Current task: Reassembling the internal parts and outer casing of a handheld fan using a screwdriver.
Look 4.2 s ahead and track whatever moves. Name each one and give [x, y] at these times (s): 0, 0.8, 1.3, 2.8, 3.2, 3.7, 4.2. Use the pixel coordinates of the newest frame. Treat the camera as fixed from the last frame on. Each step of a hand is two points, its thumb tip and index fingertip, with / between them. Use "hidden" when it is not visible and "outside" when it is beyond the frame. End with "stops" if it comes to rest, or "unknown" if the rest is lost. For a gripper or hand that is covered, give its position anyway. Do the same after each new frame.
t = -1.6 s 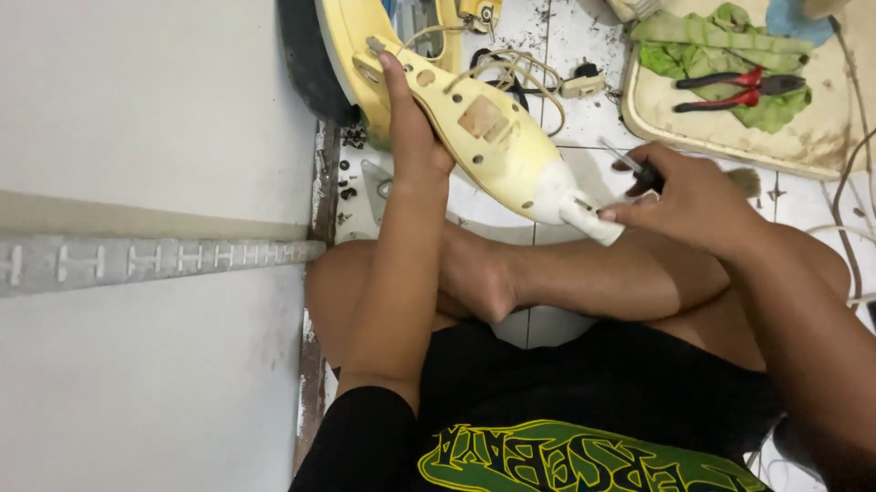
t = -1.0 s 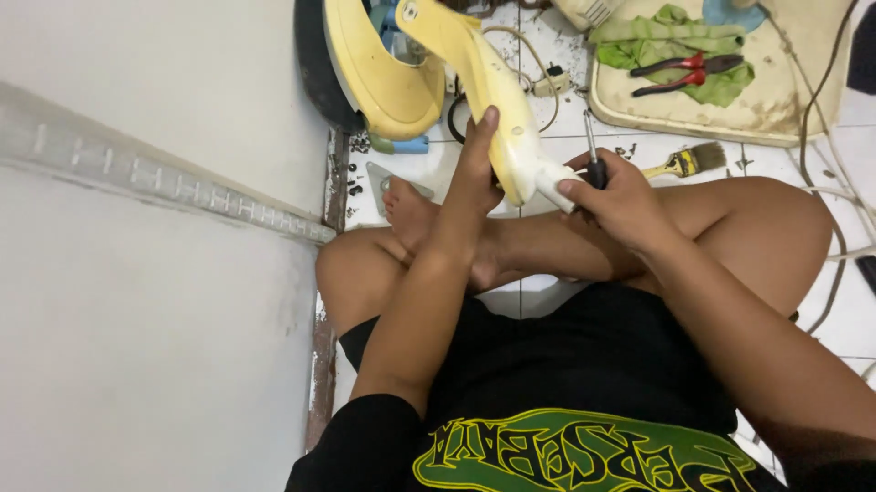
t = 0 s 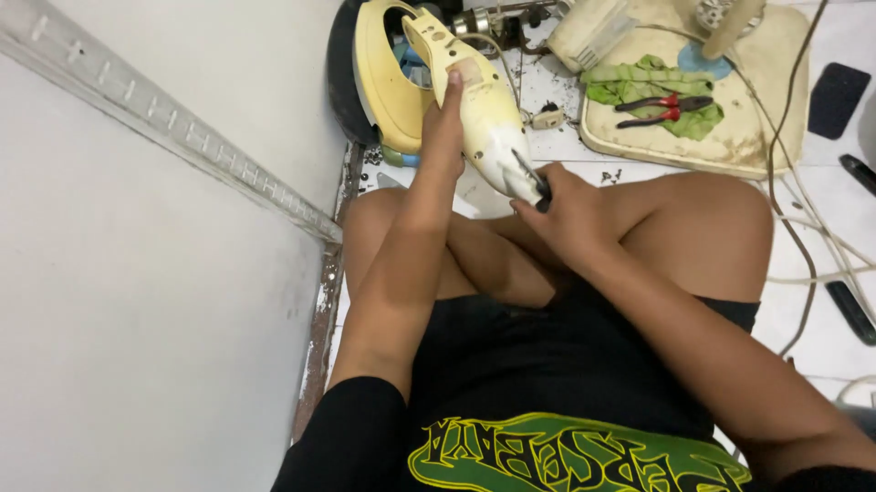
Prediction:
yellow and white fan neck casing with cord: [479, 107] [470, 79] [436, 73] [437, 74] [439, 75] [420, 78] [443, 85]
black-handled screwdriver: [538, 189] [529, 85] [523, 90] [503, 101] [507, 110] [521, 82] [542, 57]
left hand: [452, 77]/[465, 88] [484, 86]/[455, 67] [429, 81]/[421, 71] [442, 100]/[411, 65] [445, 104]/[411, 64] [412, 99]/[401, 69] [437, 109]/[419, 75]
right hand: [519, 205]/[539, 176] [507, 101]/[512, 89] [530, 107]/[517, 72] [512, 111]/[507, 100] [515, 122]/[512, 110] [526, 87]/[537, 67] [543, 66]/[568, 46]

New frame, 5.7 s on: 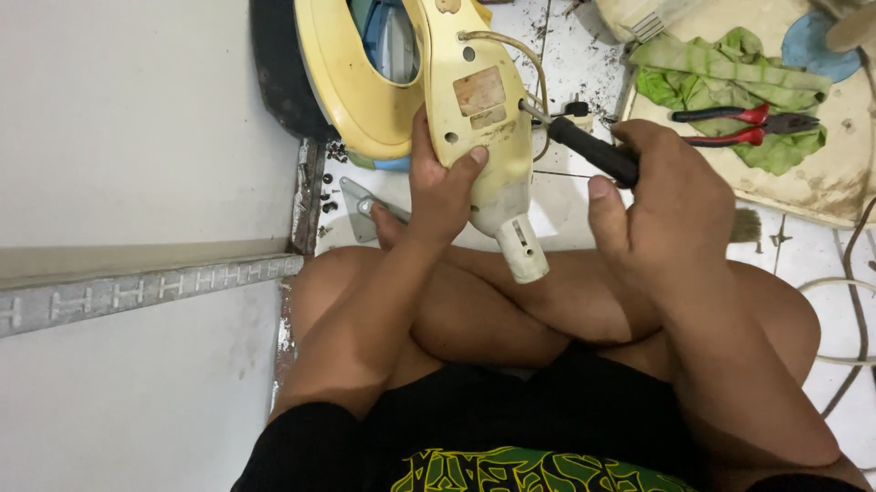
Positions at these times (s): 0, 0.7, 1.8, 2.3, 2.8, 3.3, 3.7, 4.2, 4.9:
black-handled screwdriver: [583, 142] [577, 147] [574, 150] [592, 139] [610, 149] [548, 175] [547, 173] [540, 162] [538, 161]
left hand: [477, 156]/[447, 100] [477, 159]/[444, 99] [478, 161]/[446, 102] [487, 164]/[452, 104] [479, 152]/[444, 100] [505, 159]/[457, 98] [510, 163]/[454, 101] [502, 157]/[448, 106] [489, 158]/[436, 103]
right hand: [599, 178]/[627, 127] [587, 170]/[607, 143] [582, 170]/[599, 141] [601, 156]/[621, 121] [638, 155]/[654, 143] [563, 189]/[578, 173] [547, 191]/[575, 175] [567, 182]/[581, 161] [572, 187]/[586, 161]

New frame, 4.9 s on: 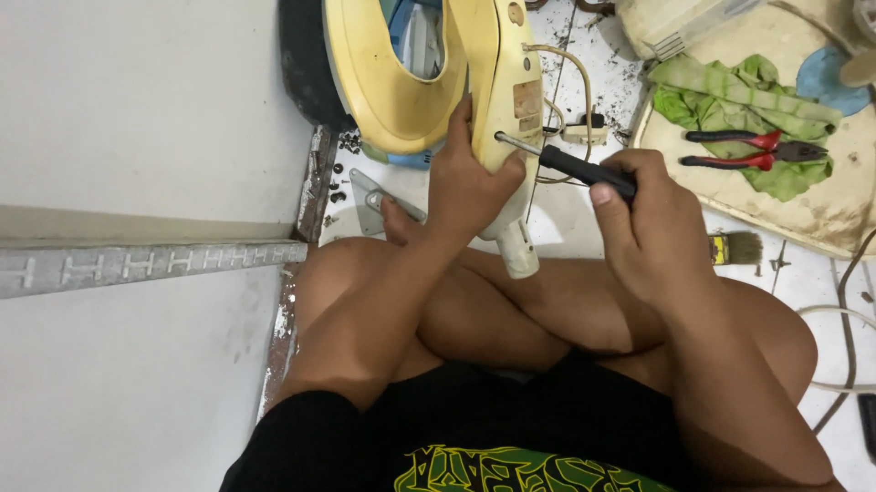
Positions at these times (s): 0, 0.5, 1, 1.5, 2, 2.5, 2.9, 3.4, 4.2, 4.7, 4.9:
yellow and white fan neck casing with cord: [509, 115] [515, 113] [516, 113] [515, 105] [532, 119] [554, 151] [540, 155] [531, 150] [516, 145] [560, 128] [565, 145]
black-handled screwdriver: [568, 164] [574, 171] [571, 178] [569, 184] [595, 197] [625, 171] [608, 185] [591, 192] [591, 199] [613, 157] [637, 140]
left hand: [516, 158]/[469, 99] [535, 174]/[473, 98] [530, 170]/[476, 88] [527, 163]/[473, 86] [542, 178]/[495, 97] [511, 155]/[538, 118] [513, 142]/[534, 104] [526, 139]/[525, 90] [484, 118]/[502, 81] [560, 153]/[544, 100] [534, 167]/[552, 94]
right hand: [601, 192]/[615, 168] [594, 201]/[605, 179] [587, 193]/[596, 189] [580, 202]/[585, 200] [613, 226]/[605, 211] [555, 196]/[587, 130] [554, 193]/[568, 139] [539, 207]/[559, 147] [547, 211]/[555, 143] [567, 168]/[573, 120] [596, 145]/[586, 129]

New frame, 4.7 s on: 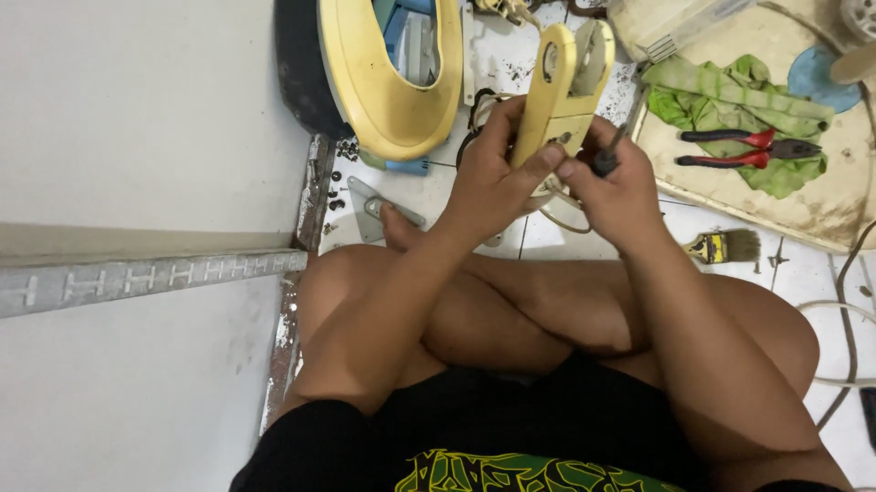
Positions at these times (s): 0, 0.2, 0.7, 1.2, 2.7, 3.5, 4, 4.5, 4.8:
yellow and white fan neck casing with cord: [553, 131] [559, 148] [562, 148] [558, 148] [510, 184] [513, 199] [548, 188] [535, 182] [525, 167]
black-handled screwdriver: [606, 159] [629, 141] [630, 147] [625, 147] [574, 182] [592, 181] [636, 170] hidden hidden
left hand: [554, 156]/[537, 103] [528, 169]/[544, 98] [545, 173]/[546, 94] [535, 174]/[542, 98] [492, 135]/[478, 102] [477, 122]/[470, 115] [550, 181]/[534, 123] [548, 178]/[531, 129] [554, 163]/[521, 109]
right hand: [561, 170]/[565, 123] [589, 147]/[578, 131] [586, 153]/[584, 116] [582, 153]/[584, 121] [545, 200]/[538, 178] [563, 199]/[549, 179] [607, 196]/[590, 176] [598, 181]/[593, 195] [604, 208]/[606, 211]

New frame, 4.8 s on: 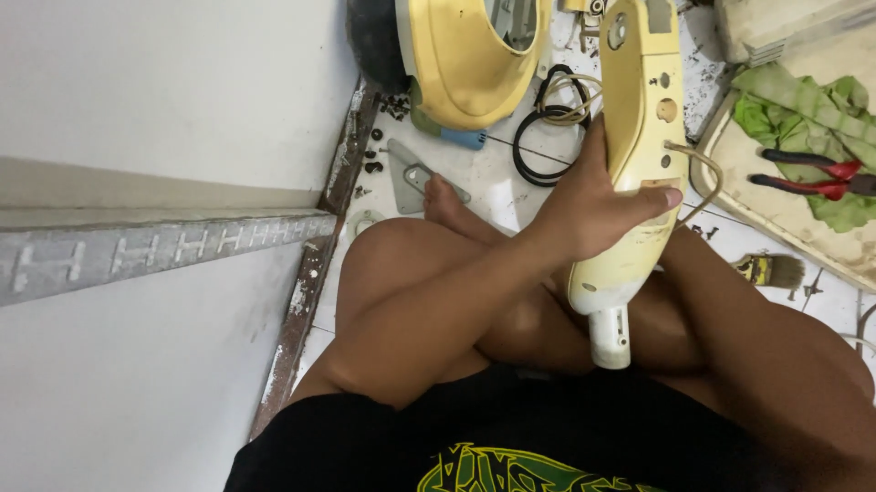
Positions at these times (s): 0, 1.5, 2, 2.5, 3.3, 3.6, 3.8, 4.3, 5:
yellow and white fan neck casing with cord: [635, 189] [627, 131] [623, 130] [625, 156] [633, 216] [629, 220] [632, 221] [635, 224] [620, 199]
left hand: [694, 201]/[636, 113] [649, 143]/[600, 82] [641, 139]/[607, 76] [633, 159]/[604, 108] [648, 216]/[634, 141] [650, 217]/[639, 144] [652, 223]/[638, 150] [655, 233]/[645, 157] [654, 200]/[612, 125]

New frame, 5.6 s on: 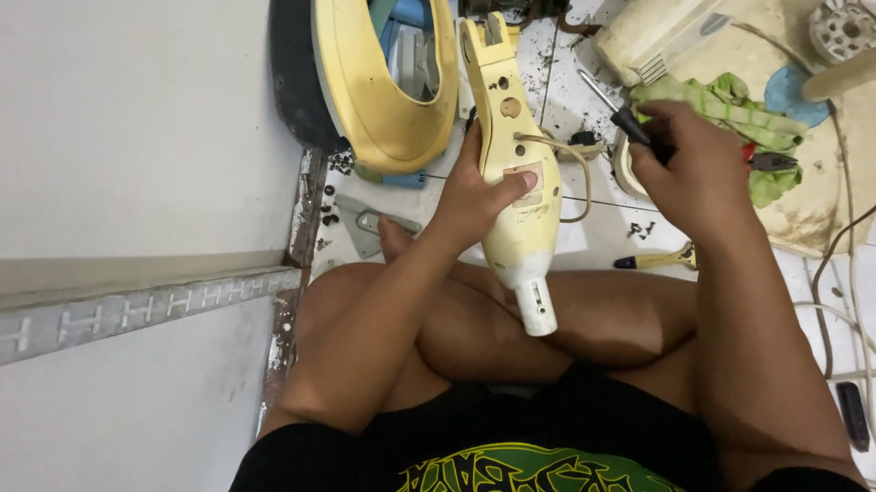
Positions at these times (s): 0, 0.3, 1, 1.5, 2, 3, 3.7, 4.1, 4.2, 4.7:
yellow and white fan neck casing with cord: [515, 180] [519, 177] [528, 177] [535, 177] [535, 178] [533, 173] [517, 112] [540, 144] [540, 140] [538, 112]
black-handled screwdriver: [624, 119] [594, 139] [579, 130] [583, 134] [589, 142] [605, 140] [642, 138] [596, 165] [597, 166] [707, 123]
left hand: [524, 181]/[502, 116] [531, 184]/[499, 114] [542, 197]/[502, 114] [554, 200]/[508, 120] [553, 203]/[506, 126] [546, 202]/[497, 128] [553, 173]/[497, 119] [557, 174]/[524, 114] [555, 171]/[529, 112] [557, 166]/[508, 99]
right hand: [639, 156]/[644, 123] [615, 164]/[619, 133] [599, 161]/[596, 130] [600, 152]/[612, 128] [587, 168]/[610, 138] [617, 164]/[630, 135] [625, 127]/[620, 132] [615, 150]/[591, 144] [614, 156]/[591, 146] [700, 115]/[693, 99]

